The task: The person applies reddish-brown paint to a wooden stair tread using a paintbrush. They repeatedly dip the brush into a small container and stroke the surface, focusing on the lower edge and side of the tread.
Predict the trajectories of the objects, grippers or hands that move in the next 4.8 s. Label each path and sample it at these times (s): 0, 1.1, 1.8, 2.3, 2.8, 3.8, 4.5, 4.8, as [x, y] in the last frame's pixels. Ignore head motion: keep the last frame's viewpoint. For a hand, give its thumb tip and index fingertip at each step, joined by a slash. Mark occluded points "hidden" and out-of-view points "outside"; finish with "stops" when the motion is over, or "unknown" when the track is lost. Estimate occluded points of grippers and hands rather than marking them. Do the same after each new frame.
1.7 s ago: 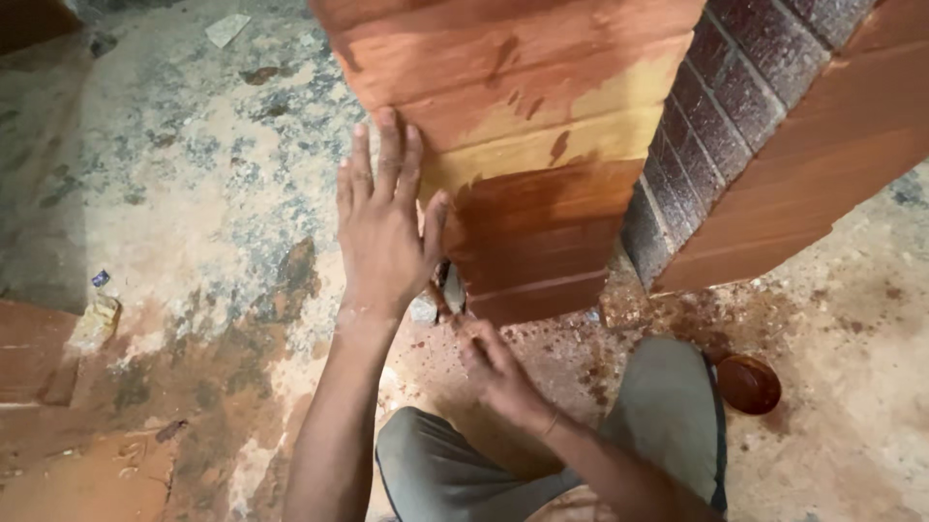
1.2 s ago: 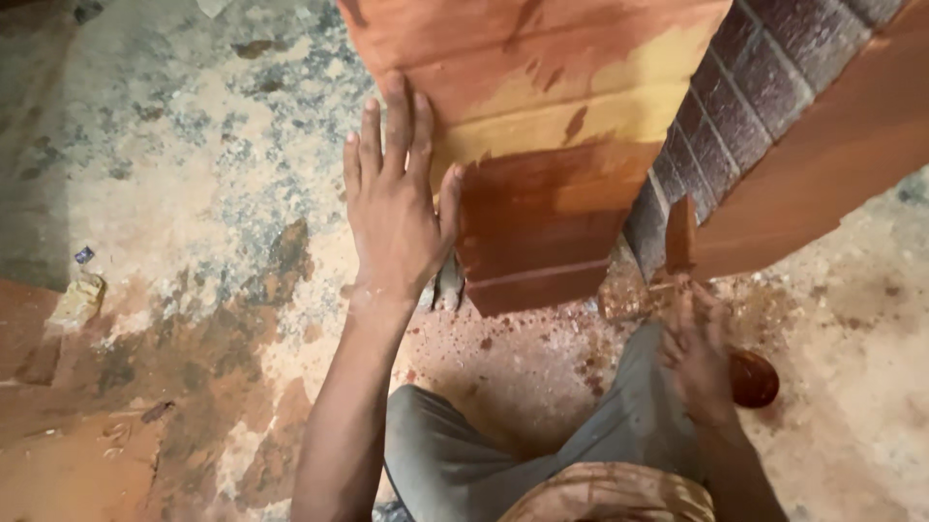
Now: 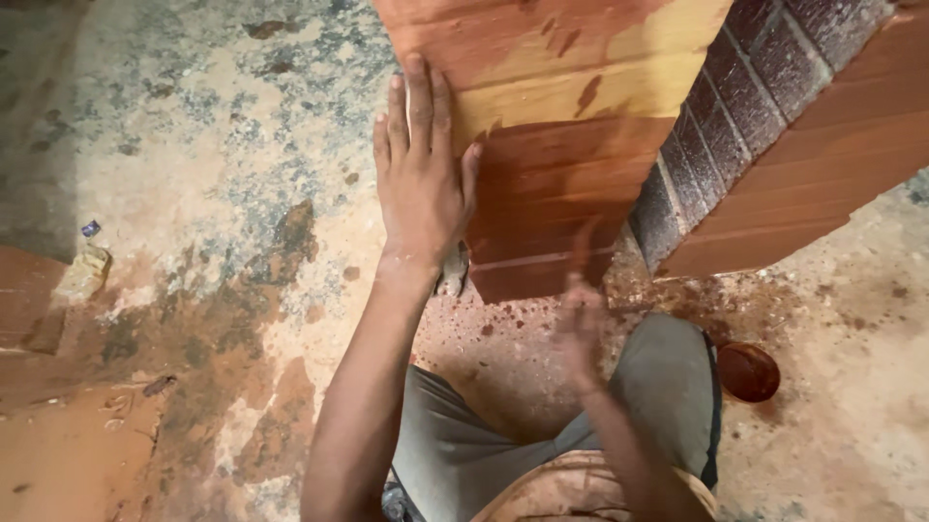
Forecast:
flat paintbrush: [581, 258] [481, 296] [639, 163] [524, 159] [654, 152] [559, 143] [513, 191] [633, 60]
left hand: [476, 141]/[434, 69] [464, 156]/[434, 89] [401, 99]/outside [388, 102]/[401, 11] [395, 126]/[402, 12] [398, 140]/[400, 23] [405, 141]/[401, 19] [409, 148]/[399, 22]
right hand: [569, 301]/[568, 291] [508, 331]/[503, 323] [623, 243]/[615, 200] [561, 234]/[544, 196] [618, 230]/[628, 193] [585, 260]/[585, 216] [558, 251]/[543, 219] [619, 218]/[633, 159]

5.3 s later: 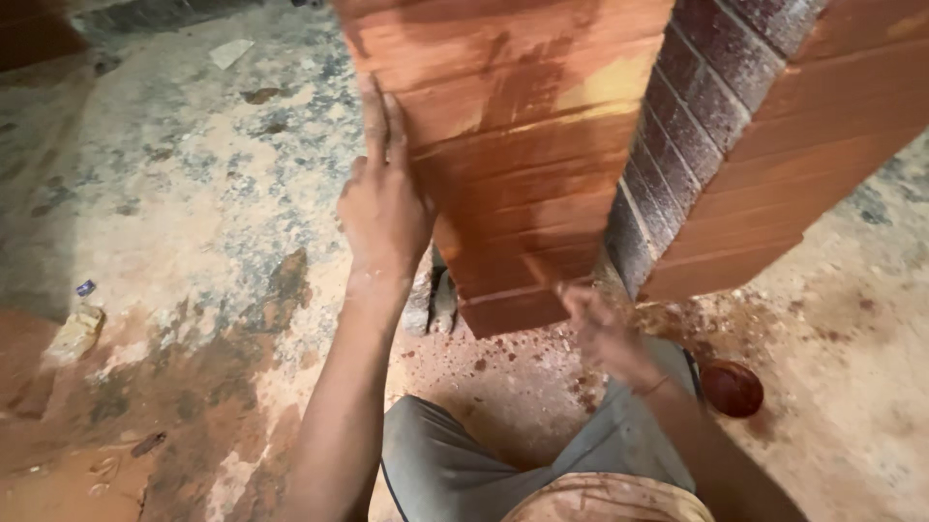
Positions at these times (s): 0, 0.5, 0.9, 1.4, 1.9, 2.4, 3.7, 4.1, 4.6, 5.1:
flat paintbrush: [546, 276] [617, 195] [604, 257] [599, 186] [568, 203] [513, 274] [497, 255] [535, 191] [565, 252] [595, 241]
left hand: [393, 187]/[382, 97] [395, 179]/[382, 89] [394, 179]/[380, 94] [394, 194]/[384, 101] [400, 197]/[390, 110] [403, 202]/[391, 112] [400, 180]/[395, 114] [415, 168]/[395, 116] [423, 175]/[407, 127] [432, 192]/[418, 148]
right hand: [571, 310]/[561, 303] [629, 269]/[634, 230] [627, 294]/[618, 283] [607, 263]/[611, 258] [593, 285]/[588, 258] [535, 329]/[530, 298] [529, 306]/[520, 279] [557, 271]/[553, 243] [580, 306]/[578, 287] [611, 301]/[610, 276]

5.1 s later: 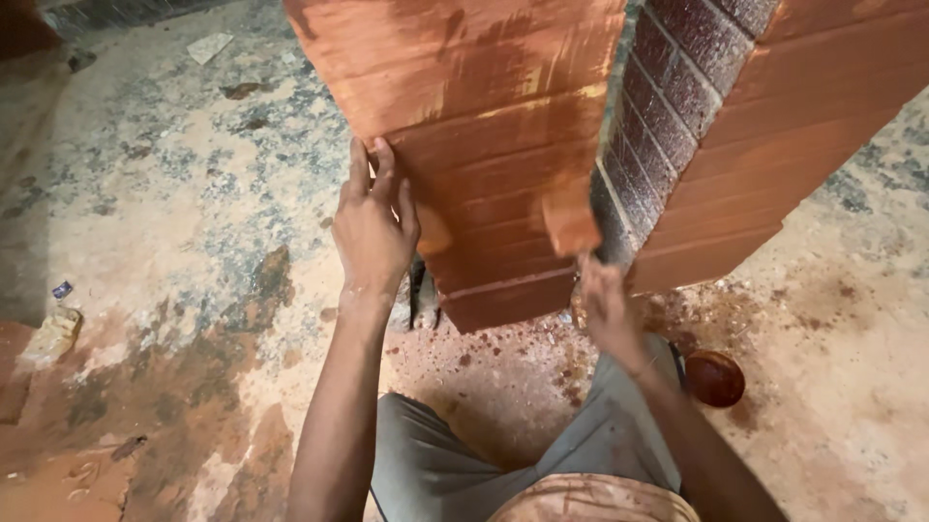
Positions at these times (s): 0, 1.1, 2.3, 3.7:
flat paintbrush: [575, 232] [431, 201] [653, 149] [569, 281]
left hand: [399, 182]/[383, 137] [361, 171]/[374, 147] [379, 139]/[361, 127] [376, 142]/[368, 145]
right hand: [592, 292]/[591, 267] [487, 259]/[475, 234] [654, 219]/[645, 180] [588, 320]/[583, 303]

